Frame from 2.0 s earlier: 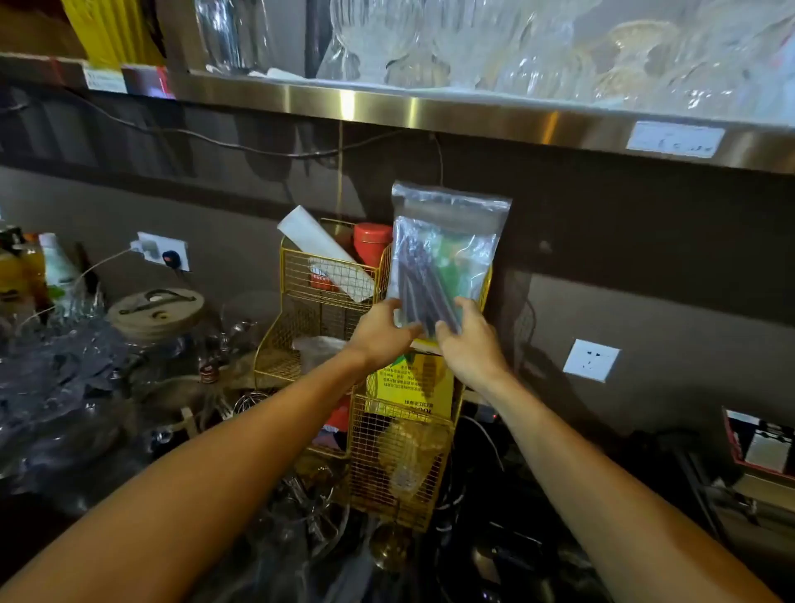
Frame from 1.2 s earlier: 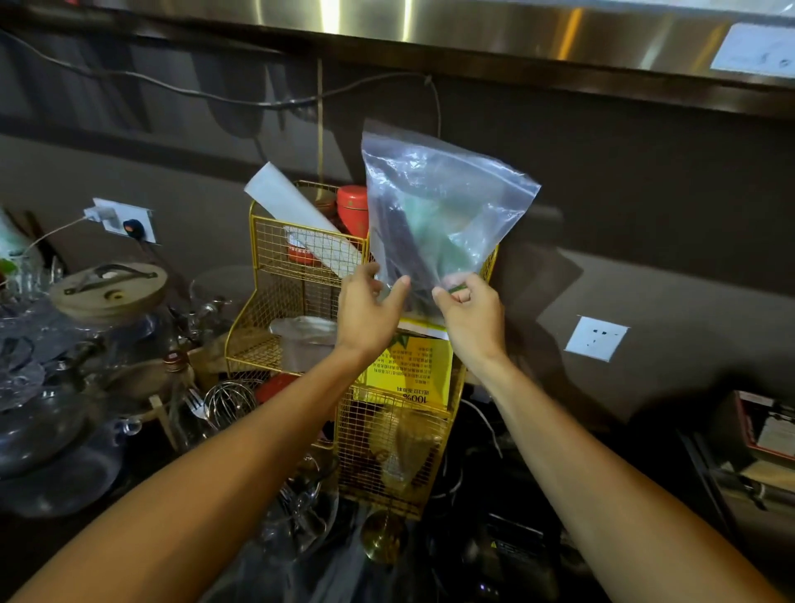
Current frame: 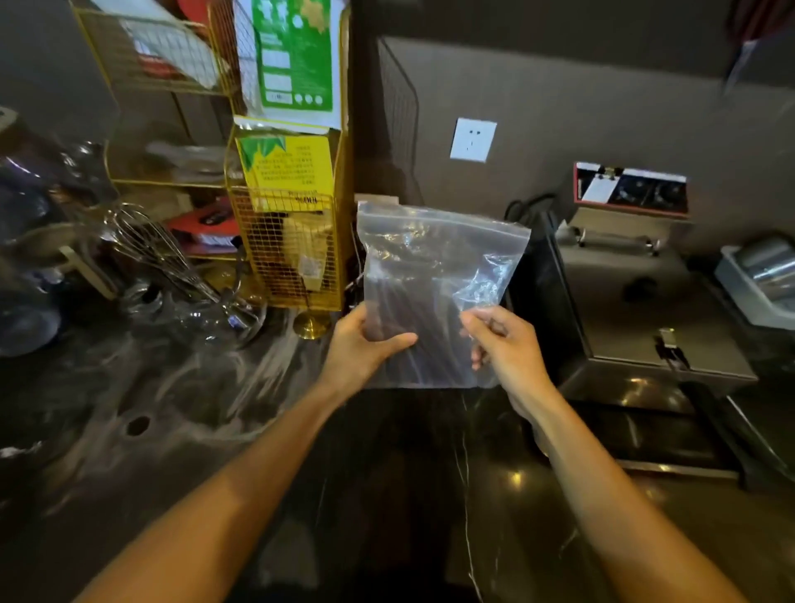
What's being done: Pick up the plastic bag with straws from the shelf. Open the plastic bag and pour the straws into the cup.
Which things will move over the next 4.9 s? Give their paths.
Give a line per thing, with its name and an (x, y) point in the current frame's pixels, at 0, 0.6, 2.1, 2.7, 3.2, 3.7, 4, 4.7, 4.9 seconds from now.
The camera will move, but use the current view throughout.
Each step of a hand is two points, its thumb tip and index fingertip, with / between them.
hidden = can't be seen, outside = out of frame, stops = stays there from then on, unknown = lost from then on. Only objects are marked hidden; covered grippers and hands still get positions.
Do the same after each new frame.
clear plastic zip bag: (437, 296) (450, 397) (464, 390) (462, 407) (465, 399) (473, 402) (478, 411) stops
bunch of wrapped dark straws: (416, 333) (436, 420) hidden hidden hidden hidden hidden hidden hidden
left hand: (411, 342)/(397, 315) (418, 392)/(406, 361) (455, 378)/(462, 382) (460, 390)/(469, 393) (462, 384)/(472, 395) (454, 398)/(460, 407) (462, 410)/(466, 417) (450, 388)/(454, 389) (472, 389)/(475, 370)
right hand: (468, 320)/(461, 324) (489, 417)/(483, 414) (468, 381)/(459, 392) (470, 377)/(463, 394) (467, 382)/(470, 414) (490, 404)/(491, 424) (491, 395)/(497, 405) (506, 396)/(511, 419) (489, 378)/(498, 403)

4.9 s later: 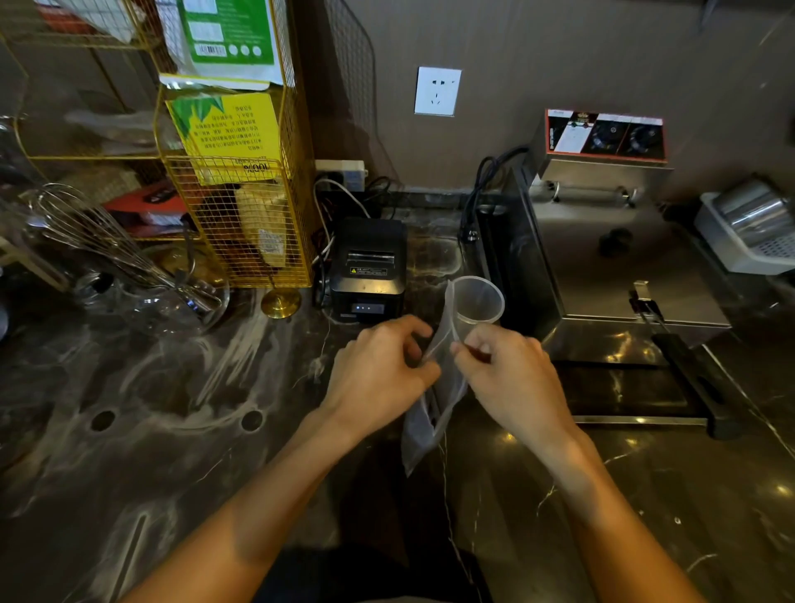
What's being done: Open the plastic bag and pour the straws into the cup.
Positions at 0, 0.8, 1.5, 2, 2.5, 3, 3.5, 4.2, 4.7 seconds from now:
clear plastic zip bag: (437, 383) (435, 391) (389, 404) (408, 402) (464, 365) (490, 345) (517, 350) (534, 345) (539, 354)
bunch of wrapped dark straws: hidden (426, 397) (383, 395) (403, 395) (442, 371) (476, 366) (496, 377) (536, 377) (545, 383)
translucent plastic cup: (475, 307) (475, 307) (475, 307) (475, 307) (475, 307) (475, 307) (468, 307) (436, 341) (428, 381)
left hand: (434, 356)/(437, 337) (400, 317)/(408, 317) (412, 322)/(419, 317) (427, 329)/(436, 316) (428, 317)/(442, 321) (457, 285)/(469, 290) (458, 277)/(449, 281) (414, 336)/(410, 334) (403, 358)/(386, 350)
right hand: (451, 344)/(459, 369) (507, 345)/(516, 370) (413, 363)/(438, 382) (433, 378)/(442, 387) (553, 359)/(533, 369) (517, 390)/(518, 381) (556, 396)/(550, 401) (593, 364)/(578, 362) (581, 333)/(568, 337)

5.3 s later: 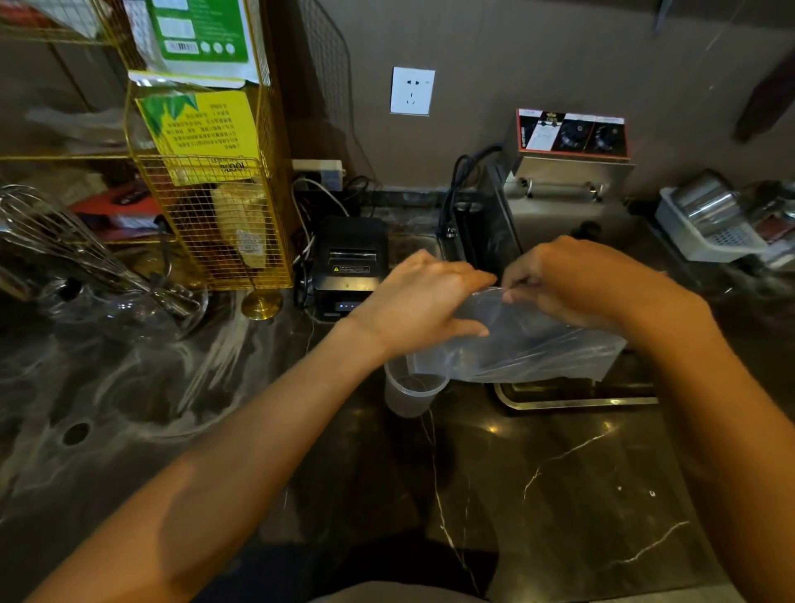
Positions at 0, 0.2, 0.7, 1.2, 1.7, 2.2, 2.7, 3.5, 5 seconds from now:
clear plastic zip bag: (515, 338) (502, 337) (487, 305) (477, 302) (477, 273) (463, 266) (461, 254) (458, 217) (459, 181)
bunch of wrapped dark straws: (528, 354) (516, 353) (501, 325) (490, 318) (485, 304) (439, 342) (431, 346) (423, 355) (435, 350)
left hand: (489, 323)/(497, 273) (485, 305)/(478, 304) (446, 292)/(452, 290) (437, 296)/(449, 291) (399, 293)/(411, 286) (383, 300)/(395, 291) (367, 300)/(378, 292) (359, 277)/(368, 273) (338, 250)/(351, 249)
right hand: (504, 291)/(499, 299) (491, 299)/(488, 296) (562, 350)/(579, 311) (552, 305)/(535, 300) (580, 270)/(562, 267) (580, 244)/(558, 242) (579, 222)/(559, 220) (593, 161)/(571, 170) (639, 132)/(615, 134)

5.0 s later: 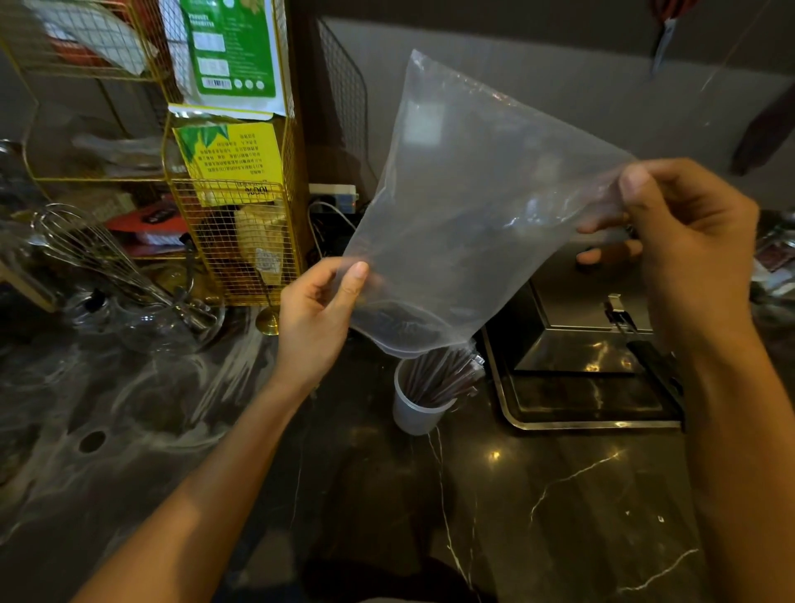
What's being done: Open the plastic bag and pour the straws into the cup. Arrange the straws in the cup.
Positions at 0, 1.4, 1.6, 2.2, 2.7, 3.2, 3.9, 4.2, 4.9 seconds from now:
clear plastic zip bag: (472, 209) (576, 532) (604, 530) (596, 518) stops
bunch of wrapped dark straws: (440, 377) (440, 377) (440, 377) (440, 377) (442, 362) (433, 356) (425, 357) stops
left hand: (359, 270)/(370, 269) (525, 492)/(528, 493) (536, 502)/(527, 468) (506, 415)/(511, 397) (434, 376)/(413, 327) (427, 359)/(434, 347) (415, 365)/(419, 350) (415, 366)/(417, 347) (412, 362)/(412, 349)
right hand: (636, 171)/(614, 172) (607, 593)/outside (619, 593)/(620, 601) (546, 446)/(555, 445) (446, 392)/(456, 372) (437, 358)/(428, 351) (445, 358)/(458, 332) (429, 358)/(428, 345) (423, 363)/(422, 353)

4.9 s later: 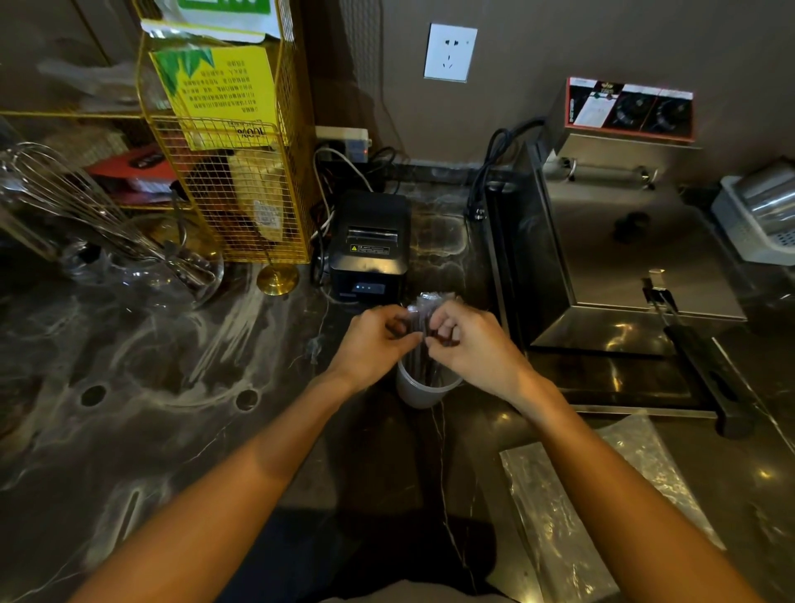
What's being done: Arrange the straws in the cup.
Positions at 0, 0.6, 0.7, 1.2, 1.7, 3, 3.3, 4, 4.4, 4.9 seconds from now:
bunch of wrapped dark straws: (425, 333) (431, 328) (427, 332) (434, 338) (436, 340) (436, 337) (435, 337) (434, 337) (445, 331) (484, 294)
translucent plastic cup: (427, 375) (427, 375) (427, 375) (427, 375) (427, 375) (427, 375) (427, 375) (427, 375) (441, 372) (478, 325)
left hand: (416, 337)/(418, 322) (418, 333)/(418, 315) (415, 333)/(412, 311) (401, 312)/(403, 293) (457, 304)/(460, 302) (429, 320)/(424, 314) (425, 335)/(423, 316) (419, 352)/(412, 344) (420, 348)/(421, 340) (458, 311)/(460, 303)
right hand: (428, 339)/(427, 329) (422, 351)/(420, 346) (431, 339)/(428, 339) (561, 230)/(556, 237) (468, 324)/(467, 327) (458, 315)/(457, 322) (451, 333)/(447, 333) (445, 349)/(449, 351) (471, 351)/(476, 350) (513, 312)/(513, 314)

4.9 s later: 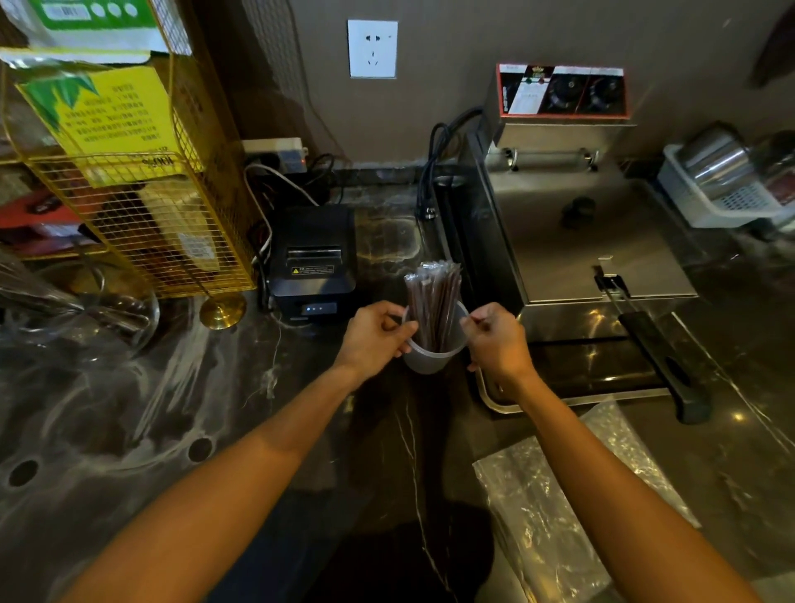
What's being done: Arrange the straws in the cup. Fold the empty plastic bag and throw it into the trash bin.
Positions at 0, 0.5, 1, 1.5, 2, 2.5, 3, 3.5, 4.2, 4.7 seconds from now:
clear plastic zip bag: (579, 500) (579, 500) (579, 500) (579, 500) (569, 500) (525, 436) (477, 449) (428, 466) (415, 465) (407, 463)
left hand: (410, 326)/(412, 317) (414, 314)/(413, 305) (408, 314)/(396, 306) (510, 460)/(488, 431) (524, 482)/(510, 482) (452, 365)/(478, 396) (419, 400)/(433, 419) (374, 417)/(391, 428) (356, 425)/(364, 440) (343, 447)/(357, 469)
right hand: (468, 319)/(467, 321) (470, 309)/(469, 308) (473, 318)/(481, 317) (540, 458)/(538, 456) (580, 583)/(569, 502) (564, 486)/(554, 466) (539, 412)/(506, 422) (501, 464)/(479, 484) (489, 470)/(490, 502) (460, 432)/(455, 455)

